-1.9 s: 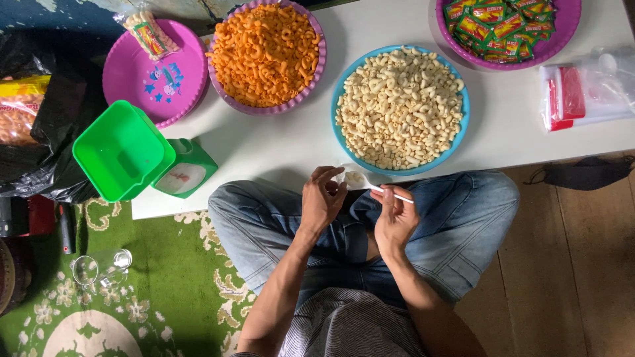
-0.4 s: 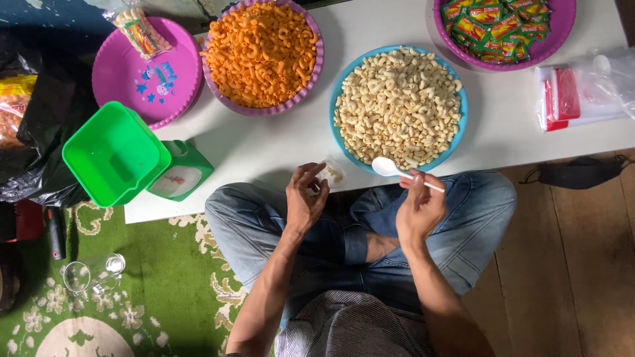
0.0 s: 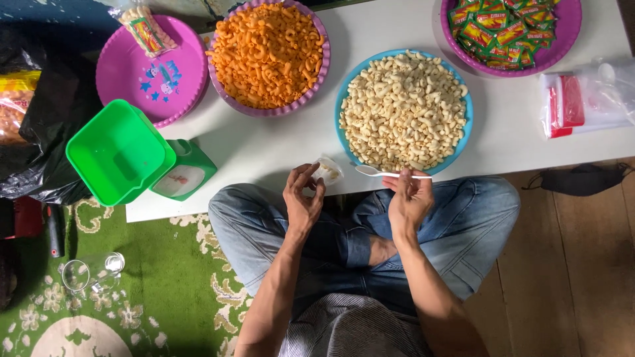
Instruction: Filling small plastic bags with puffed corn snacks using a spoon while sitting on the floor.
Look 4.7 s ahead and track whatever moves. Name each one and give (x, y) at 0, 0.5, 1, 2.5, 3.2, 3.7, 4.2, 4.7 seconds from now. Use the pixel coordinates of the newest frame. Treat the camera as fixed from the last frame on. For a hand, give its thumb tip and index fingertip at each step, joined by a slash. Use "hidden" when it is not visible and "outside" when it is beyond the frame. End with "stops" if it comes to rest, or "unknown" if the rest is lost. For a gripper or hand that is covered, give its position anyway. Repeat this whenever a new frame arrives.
white plastic spoon: (391, 175) (389, 170) (389, 169) (396, 176) (392, 185) (364, 192) (346, 184) (343, 184)
small clear plastic bag: (327, 173) (327, 173) (327, 173) (329, 175) (333, 176) (336, 182) stops
left hand: (320, 179)/(319, 162) (320, 180)/(318, 165) (320, 181)/(319, 165) (322, 180)/(322, 166) (325, 181)/(326, 168) (328, 186)/(333, 172) stops
right hand: (407, 169)/(404, 171) (403, 164)/(401, 167) (395, 161)/(393, 166) (410, 177)/(410, 176) (409, 189)/(409, 187) (372, 193)/(372, 191) (345, 191)/(345, 189) (340, 200)/(341, 197)

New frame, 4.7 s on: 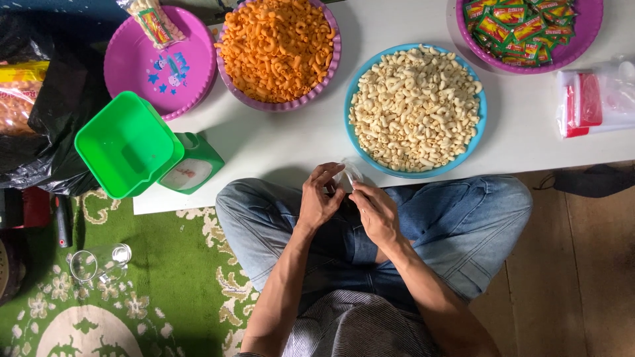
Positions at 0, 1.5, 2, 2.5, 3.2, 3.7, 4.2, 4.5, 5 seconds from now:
white plastic spoon: (353, 179) (413, 168) (412, 170) (408, 171) (399, 167) (403, 170) (408, 171) (408, 171) (399, 162)
right hand: (350, 195)/(351, 193) (418, 164)/(418, 165) (421, 170)/(420, 170) (418, 171)/(419, 170) (410, 166)/(408, 165) (416, 170)/(417, 169) (422, 174)/(423, 173) (419, 173)/(420, 172) (409, 165)/(408, 163)

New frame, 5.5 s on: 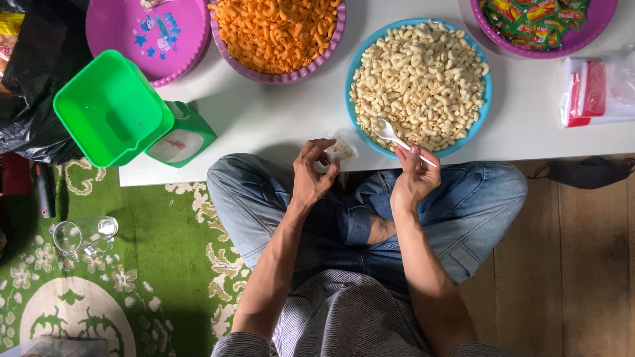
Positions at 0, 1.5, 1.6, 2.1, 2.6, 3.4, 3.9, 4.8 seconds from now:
white plastic spoon: (403, 144) (383, 165) (392, 160) (390, 147) (390, 148) (396, 142) (398, 145) (386, 169)
right hand: (416, 148)/(416, 147) (388, 172)/(390, 166) (400, 167)/(401, 160) (401, 148)/(401, 147) (401, 148)/(400, 149) (408, 148)/(410, 143) (410, 150)/(412, 146) (401, 173)/(401, 169)

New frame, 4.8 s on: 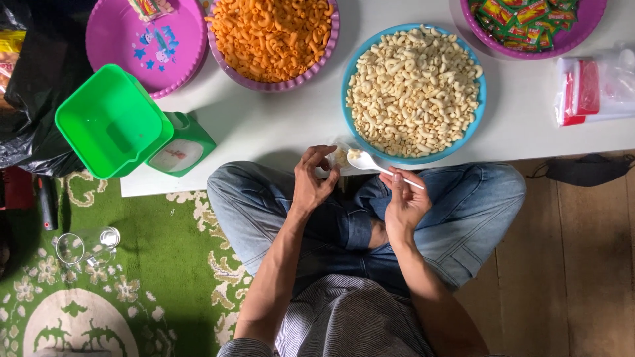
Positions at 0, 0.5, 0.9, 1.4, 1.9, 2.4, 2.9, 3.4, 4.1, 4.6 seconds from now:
white plastic spoon: (383, 171) (368, 172) (390, 166) (419, 156) (414, 156) (403, 153) (409, 154) (408, 155) (416, 162) (410, 154)
right hand: (398, 174)/(397, 170) (375, 179)/(376, 175) (402, 170)/(403, 165) (432, 159)/(434, 157) (423, 152)/(425, 153) (407, 150)/(407, 148) (420, 155)/(419, 154) (420, 156)/(420, 155) (427, 164)/(429, 163) (418, 152)/(418, 151)

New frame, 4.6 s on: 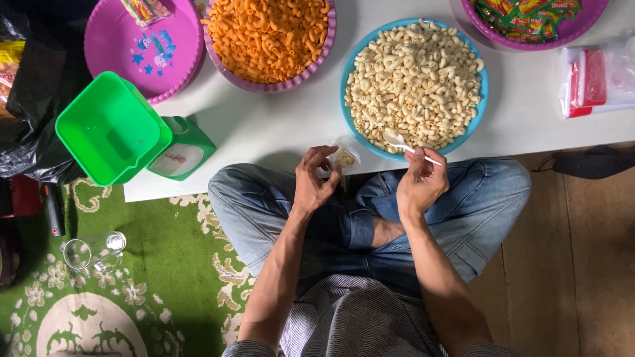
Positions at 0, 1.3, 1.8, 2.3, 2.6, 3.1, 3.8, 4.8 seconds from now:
white plastic spoon: (412, 151) (419, 154) (383, 169) (369, 171) (388, 162) (389, 142) (396, 143) (400, 143)
right hand: (420, 149)/(419, 148) (433, 159)/(436, 157) (394, 172)/(396, 168) (372, 179)/(374, 176) (401, 168)/(402, 164) (401, 144)/(400, 142) (407, 147)/(407, 145) (411, 148)/(410, 145)

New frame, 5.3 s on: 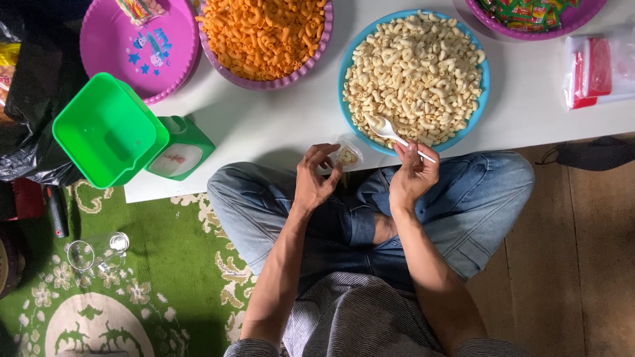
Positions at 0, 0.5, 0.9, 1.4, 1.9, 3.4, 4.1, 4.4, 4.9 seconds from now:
white plastic spoon: (401, 141) (400, 141) (393, 138) (399, 144) (377, 167) (455, 157) (442, 149) (443, 150) (437, 152)
right hand: (413, 146)/(413, 143) (414, 144)/(414, 142) (405, 140)/(407, 139) (414, 147)/(416, 144) (382, 170)/(383, 168) (469, 153)/(461, 156) (452, 149)/(446, 147) (456, 153)/(453, 151) (453, 157)/(449, 155)

